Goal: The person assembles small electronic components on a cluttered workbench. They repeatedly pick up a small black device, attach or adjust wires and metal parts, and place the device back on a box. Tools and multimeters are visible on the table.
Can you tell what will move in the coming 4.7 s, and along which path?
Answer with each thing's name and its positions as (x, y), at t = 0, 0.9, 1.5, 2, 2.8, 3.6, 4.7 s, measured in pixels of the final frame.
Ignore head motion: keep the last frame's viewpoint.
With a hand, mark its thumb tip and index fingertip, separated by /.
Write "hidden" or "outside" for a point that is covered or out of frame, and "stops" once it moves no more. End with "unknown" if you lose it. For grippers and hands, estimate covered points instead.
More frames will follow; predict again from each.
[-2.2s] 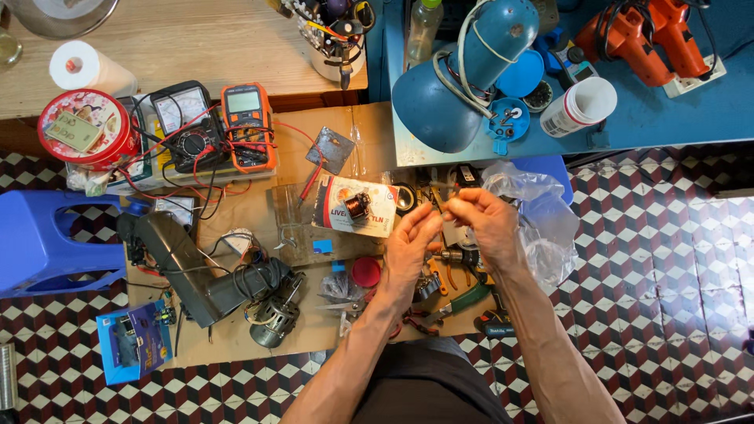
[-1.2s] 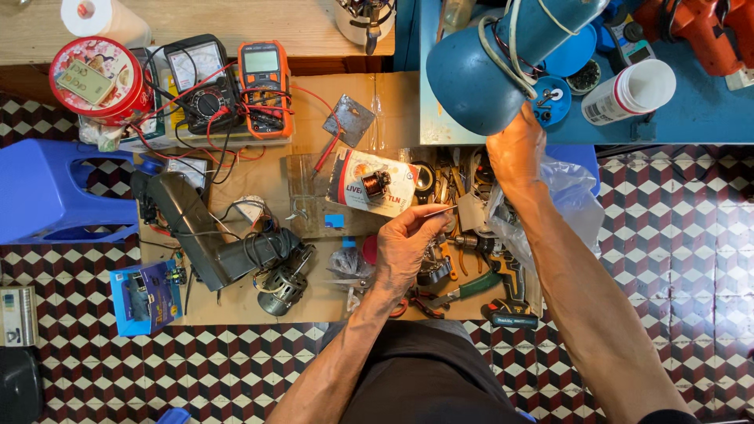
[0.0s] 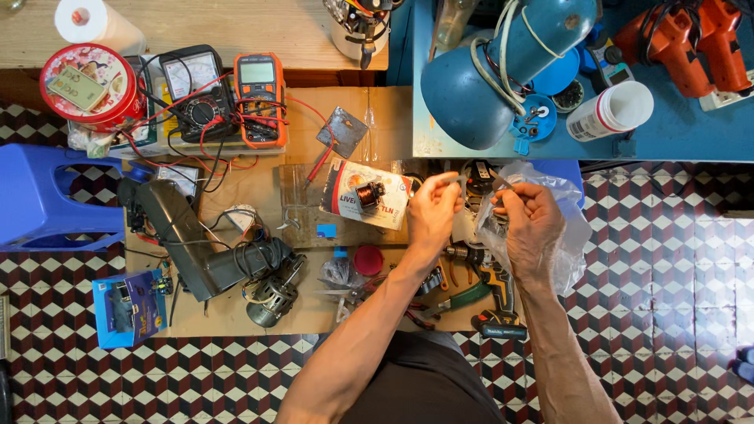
gray E-shaped metal laminations: (500, 188) (504, 210) (486, 218) (470, 215) (479, 231) (486, 218) (464, 236)
left hand: (457, 184)/(457, 175) (412, 118)/(404, 117) (467, 193)/(463, 183) (463, 230)/(465, 204) (470, 218)/(470, 210) (485, 243)/(483, 227) (449, 218)/(464, 215)
right hand: (507, 191)/(508, 188) (509, 213)/(507, 208) (498, 205)/(499, 201) (481, 213)/(480, 207) (495, 227)/(489, 222) (508, 225)/(495, 216) (479, 230)/(477, 230)

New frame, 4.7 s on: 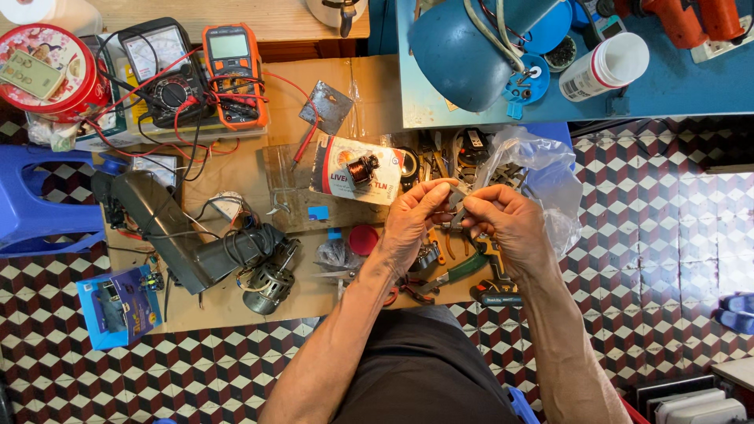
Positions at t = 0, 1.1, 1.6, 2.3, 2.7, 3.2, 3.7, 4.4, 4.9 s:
gray E-shaped metal laminations: (457, 206) (453, 206) (420, 215) (408, 171) (422, 165) (430, 163) (435, 185) (420, 220) (374, 174)
left hand: (440, 189)/(455, 185) (449, 211)/(444, 188) (416, 219)/(412, 203) (349, 190)/(314, 146) (378, 184)/(352, 139) (379, 179)/(362, 145) (385, 224)/(378, 211) (408, 220)/(413, 218) (346, 212)/(319, 183)
right hand: (472, 199)/(470, 200) (459, 214)/(463, 208) (432, 219)/(427, 218) (419, 157)/(418, 161) (437, 151)/(433, 154) (442, 149)/(434, 150) (458, 184)/(455, 186) (435, 220)/(430, 212) (389, 173)/(387, 175)

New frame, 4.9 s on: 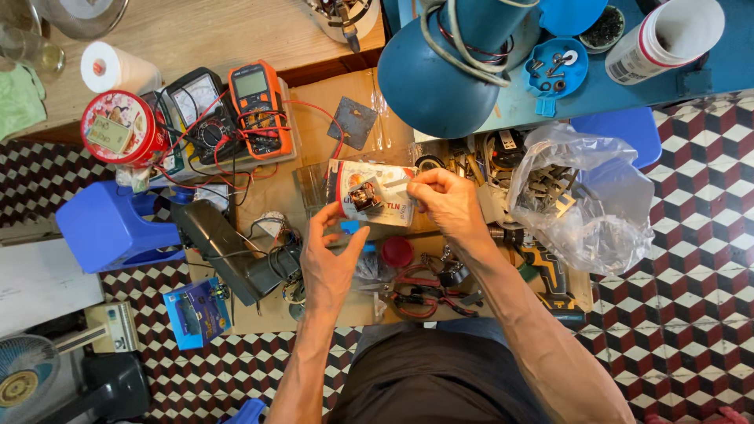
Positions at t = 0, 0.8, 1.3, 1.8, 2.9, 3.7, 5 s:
gray E-shaped metal laminations: (397, 187) (377, 192) (368, 182) (378, 193) (378, 190) (404, 182) (492, 171)
left hand: (365, 232)/(337, 205) (372, 219)/(352, 183) (372, 216)/(352, 177) (372, 213)/(356, 176) (375, 210)/(359, 177) (381, 198)/(362, 165) (478, 188)/(469, 166)
right hand: (413, 184)/(412, 187) (384, 188)/(385, 192) (389, 185)/(382, 182) (394, 202)/(384, 184) (390, 212)/(383, 179) (410, 193)/(405, 165) (515, 175)/(517, 169)

